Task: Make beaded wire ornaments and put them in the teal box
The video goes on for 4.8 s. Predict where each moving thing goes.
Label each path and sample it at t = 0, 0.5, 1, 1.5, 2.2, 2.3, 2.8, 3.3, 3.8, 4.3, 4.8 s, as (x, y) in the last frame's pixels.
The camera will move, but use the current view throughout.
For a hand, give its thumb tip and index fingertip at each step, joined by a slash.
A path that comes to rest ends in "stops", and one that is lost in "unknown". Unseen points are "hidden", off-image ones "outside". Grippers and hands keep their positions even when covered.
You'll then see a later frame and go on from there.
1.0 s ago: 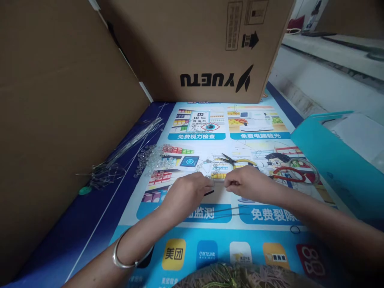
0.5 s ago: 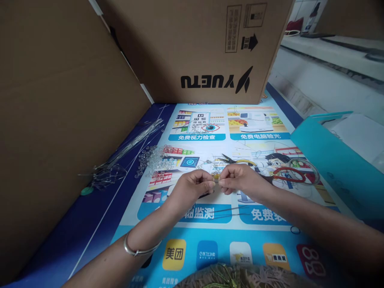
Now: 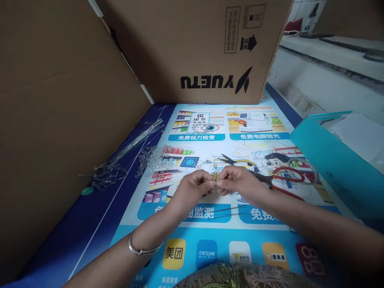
short silver wire: (216, 185) (216, 184) (189, 205) hidden hidden hidden hidden hidden hidden hidden hidden
short silver wire: hidden hidden (221, 210) (216, 203) (220, 194) (220, 193) (221, 189) (218, 182) (218, 182) (220, 182) (217, 180)
left hand: (216, 182)/(213, 184) (214, 183)/(212, 186) (184, 197)/(184, 204) unknown
right hand: (219, 183)/(220, 183) (219, 182)/(219, 183) (251, 214)/(246, 223) (244, 205)/(243, 209) (233, 200)/(239, 204) (231, 198)/(238, 201) (233, 193)/(236, 198) (229, 185)/(230, 190) (231, 187)/(232, 191) (239, 189)/(234, 192) (228, 182)/(228, 186)

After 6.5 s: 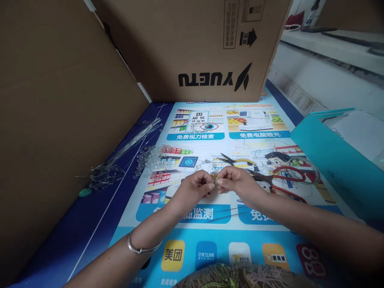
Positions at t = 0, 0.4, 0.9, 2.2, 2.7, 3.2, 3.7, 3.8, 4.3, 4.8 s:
short silver wire: (215, 184) (208, 185) (187, 206) hidden hidden hidden hidden hidden hidden hidden
short silver wire: hidden hidden (221, 214) (222, 193) (219, 185) (217, 183) (215, 180) (215, 180) (217, 184) (190, 205)
left hand: (214, 184)/(212, 185) (203, 187)/(205, 188) (181, 201)/(181, 207) (210, 200)/(211, 205) (206, 195)/(211, 197) (205, 190)/(209, 193) (210, 182)/(210, 183) (213, 182)/(211, 183) (217, 183)/(214, 185) (189, 199)/(192, 205)
right hand: (218, 181)/(220, 180) (219, 186)/(219, 188) (247, 215)/(241, 220) (241, 198)/(234, 201) (235, 191)/(230, 194) (230, 186)/(228, 189) (221, 179)/(220, 178) (221, 178)/(220, 178) (219, 179)/(219, 178) (247, 203)/(246, 210)

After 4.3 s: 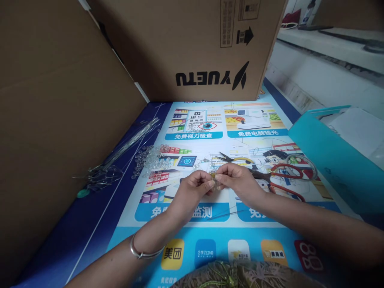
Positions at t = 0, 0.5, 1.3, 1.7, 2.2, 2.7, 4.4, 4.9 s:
short silver wire: (215, 182) (189, 203) hidden hidden hidden hidden hidden hidden
short silver wire: hidden (225, 213) (220, 201) (221, 199) (222, 198) (223, 196) (217, 185) hidden
left hand: (215, 182)/(212, 183) (188, 198)/(191, 204) (212, 212)/(210, 212) (212, 211)/(210, 215) (212, 211)/(212, 214) (209, 210)/(213, 213) (215, 186)/(214, 190) unknown
right hand: (217, 177)/(217, 176) (245, 201)/(244, 208) (238, 202)/(237, 204) (241, 203)/(240, 209) (241, 201)/(240, 202) (238, 202)/(240, 206) (218, 182)/(219, 183) (247, 222)/(241, 225)

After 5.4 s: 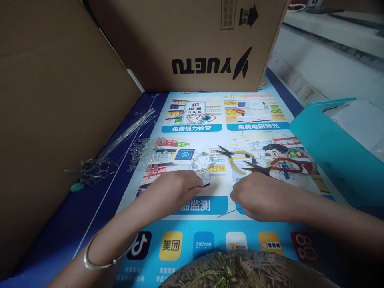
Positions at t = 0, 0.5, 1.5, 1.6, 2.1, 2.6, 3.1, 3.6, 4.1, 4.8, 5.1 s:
short silver wire: (221, 198) (221, 189) (218, 179) (217, 179) (213, 177) (215, 181) (215, 181) (191, 188) hidden hidden hidden
left hand: (206, 190)/(206, 193) (205, 194)/(208, 199) (204, 193)/(208, 194) (202, 192)/(207, 193) (206, 179)/(210, 179) (214, 179)/(211, 181) (214, 177)/(211, 179) (193, 181)/(199, 183) (179, 193)/(178, 197) (188, 197)/(184, 203) (177, 190)/(177, 196)
right hand: (247, 203)/(248, 207) (234, 194)/(236, 197) (229, 187)/(229, 189) (229, 186)/(229, 190) (219, 182)/(218, 181) (218, 179)/(219, 178) (219, 180)/(219, 178) (223, 197)/(224, 197) (250, 210)/(250, 219) (252, 204)/(255, 213) (251, 197)/(255, 204)

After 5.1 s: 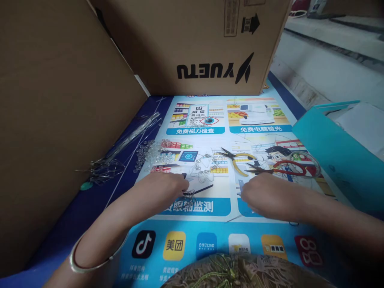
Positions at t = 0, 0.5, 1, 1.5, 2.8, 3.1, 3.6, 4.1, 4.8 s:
bent silver wire loop: hidden hidden hidden hidden (181, 197) (188, 189) (205, 168) (207, 158) (206, 159)
left hand: (181, 190)/(180, 196) (181, 191)/(182, 193) (183, 194)/(191, 193) (177, 190)/(180, 194) (173, 198)/(175, 203) (184, 179)/(190, 186) (202, 155)/(202, 161) (208, 147)/(206, 155) (208, 149)/(206, 156)
right hand: (253, 199)/(257, 205) (239, 170)/(238, 157) (236, 169)/(235, 154) (239, 165)/(237, 156) (242, 160)/(242, 154) (236, 161)/(240, 154) (236, 161)/(235, 151) (239, 162)/(235, 156) (241, 164)/(233, 160)

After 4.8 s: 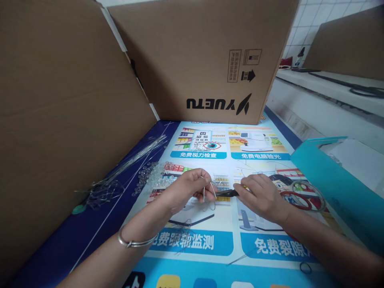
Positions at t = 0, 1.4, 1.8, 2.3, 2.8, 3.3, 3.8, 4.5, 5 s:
yellow-handled pliers: (237, 192) (236, 195) (236, 196) (236, 196) (235, 196) (234, 198) (235, 199) (236, 194) (232, 201)
bent silver wire loop: (209, 187) (209, 193) (209, 192) (209, 195) (211, 194) (212, 197) (213, 197) (211, 188) (210, 192)
left hand: (212, 178)/(209, 184) (213, 180)/(211, 186) (213, 181)/(211, 186) (214, 182)/(211, 187) (212, 179)/(210, 184) (213, 183)/(214, 188) (211, 187)/(215, 191) (208, 179)/(208, 184) (212, 184)/(212, 187)
right hand: (243, 193)/(235, 189) (242, 194)/(236, 190) (242, 195)/(235, 192) (243, 194)/(236, 191) (242, 196)/(234, 192) (238, 200)/(233, 195) (237, 204)/(232, 196) (239, 196)/(235, 188) (240, 201)/(231, 196)

